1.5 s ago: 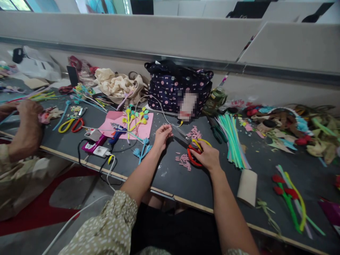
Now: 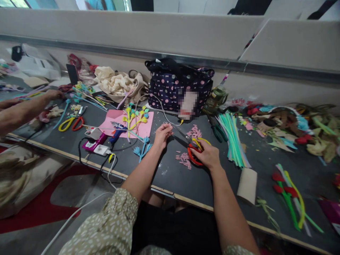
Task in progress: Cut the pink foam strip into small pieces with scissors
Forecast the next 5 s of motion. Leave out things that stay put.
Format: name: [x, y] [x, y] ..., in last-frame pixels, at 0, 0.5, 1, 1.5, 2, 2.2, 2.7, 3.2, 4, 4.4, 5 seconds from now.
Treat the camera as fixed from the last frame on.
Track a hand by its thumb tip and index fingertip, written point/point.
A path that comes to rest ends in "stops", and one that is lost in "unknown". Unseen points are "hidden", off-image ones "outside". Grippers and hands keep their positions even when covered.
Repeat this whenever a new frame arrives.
scissors with red and yellow handles: [192, 147] [192, 147] [191, 148] [191, 149] [192, 149] [192, 148] [193, 146] [193, 146] [193, 144] [194, 143] [200, 142]
small pink foam strip: [170, 129] [171, 129] [172, 130] [172, 130] [172, 129] [171, 129] [169, 127] [175, 130] [177, 131] hidden hidden
left hand: [173, 127]/[170, 126] [173, 128]/[170, 126] [174, 129]/[171, 127] [174, 129]/[171, 127] [173, 128]/[171, 127] [173, 128]/[171, 126] [172, 126]/[171, 126] [176, 132]/[178, 131] [179, 134]/[179, 133] unknown
right hand: [192, 148]/[195, 140] [192, 148]/[195, 140] [191, 149]/[194, 141] [191, 149]/[193, 141] [191, 149]/[192, 142] [192, 148]/[195, 141] [190, 148]/[197, 141] [193, 149]/[196, 141] [193, 149]/[197, 141] [195, 146]/[199, 139] [198, 142]/[205, 138]

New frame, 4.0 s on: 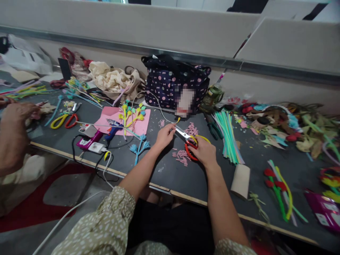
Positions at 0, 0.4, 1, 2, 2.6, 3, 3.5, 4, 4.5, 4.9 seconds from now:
scissors with red and yellow handles: [189, 142] [190, 140] [196, 139] [206, 136] [206, 134] [206, 135] [201, 135] [206, 133] [202, 141] [203, 143]
small pink foam strip: hidden hidden hidden hidden hidden [186, 134] [183, 133] [177, 130] stops
right hand: [190, 146]/[193, 139] [191, 143]/[195, 137] [194, 140]/[201, 136] [204, 136]/[206, 137] [205, 135]/[205, 136] [204, 135]/[206, 137] [199, 136]/[203, 138] [203, 136]/[207, 136] [201, 143]/[206, 143] [214, 137]/[217, 137]

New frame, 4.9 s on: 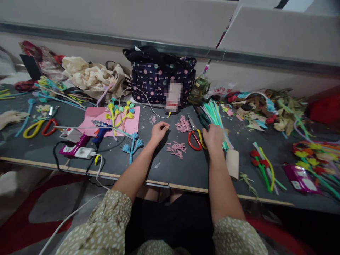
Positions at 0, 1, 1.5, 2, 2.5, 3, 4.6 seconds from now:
right hand: [205, 128]/[208, 127] [198, 112]/[200, 113] [195, 110]/[197, 111] [200, 119]/[198, 119] [196, 136]/[199, 135] [194, 136]/[199, 134] [191, 139]/[190, 130]

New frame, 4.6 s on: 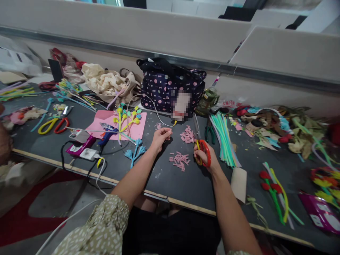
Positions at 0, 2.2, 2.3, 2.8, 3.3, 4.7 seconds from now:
scissors with red and yellow handles: [200, 144] hidden [189, 152] [188, 151] stops

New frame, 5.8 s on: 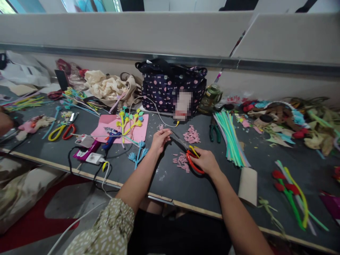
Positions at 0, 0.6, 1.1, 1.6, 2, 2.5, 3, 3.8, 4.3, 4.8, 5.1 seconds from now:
right hand: [188, 155]/[191, 156] [189, 155]/[191, 156] [189, 155]/[190, 154] [190, 154]/[191, 154] [190, 154]/[190, 153] [190, 156]/[192, 148] [190, 155]/[191, 151] [192, 153]/[195, 145] [193, 153]/[196, 147] stops

